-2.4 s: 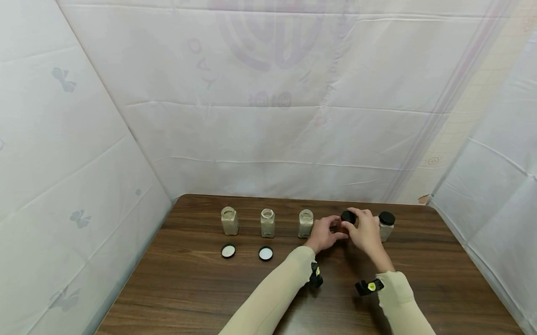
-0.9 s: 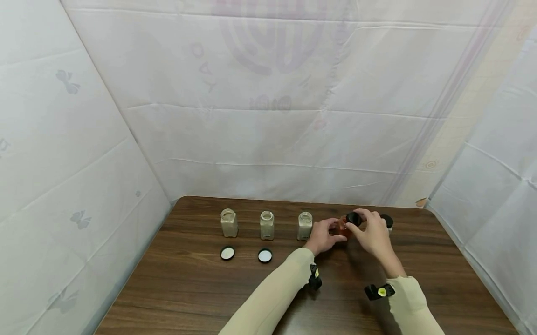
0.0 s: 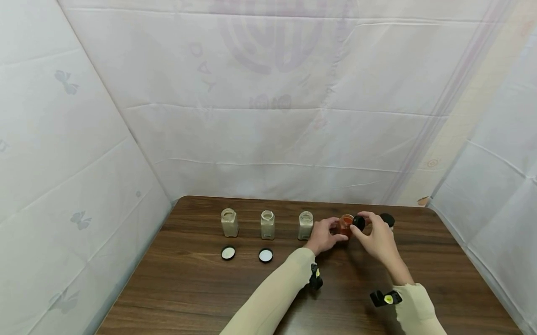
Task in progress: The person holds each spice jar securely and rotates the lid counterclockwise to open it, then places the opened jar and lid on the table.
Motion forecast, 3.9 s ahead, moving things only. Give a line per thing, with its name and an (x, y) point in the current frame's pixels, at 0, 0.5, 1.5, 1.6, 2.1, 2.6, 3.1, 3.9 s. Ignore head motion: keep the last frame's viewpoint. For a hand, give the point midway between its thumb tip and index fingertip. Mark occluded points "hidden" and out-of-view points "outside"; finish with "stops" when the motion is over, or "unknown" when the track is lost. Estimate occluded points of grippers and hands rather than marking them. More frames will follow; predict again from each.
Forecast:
black jar lid with white lining: (358, 223) (359, 228) (361, 235) (361, 236) (358, 242) (355, 246) (350, 251) (348, 257)
right hand: (350, 221) (353, 226) (355, 236) (355, 237) (353, 243) (349, 248) (345, 252) (341, 259)

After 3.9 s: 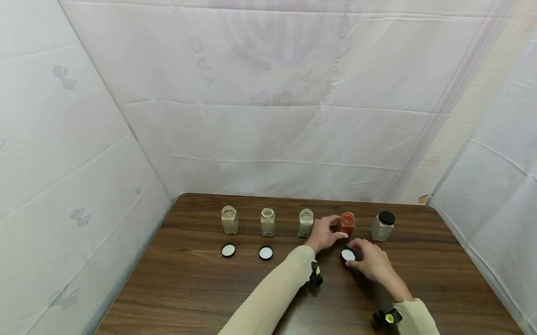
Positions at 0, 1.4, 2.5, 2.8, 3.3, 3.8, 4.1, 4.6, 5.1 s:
left hand: (339, 227) (340, 227) (340, 227) (340, 223) (342, 222) (349, 214) (356, 213) (373, 224) (376, 228)
right hand: (342, 257) (340, 260) (342, 255) (349, 247) (353, 242) (364, 236) (374, 231) (391, 226) (396, 222)

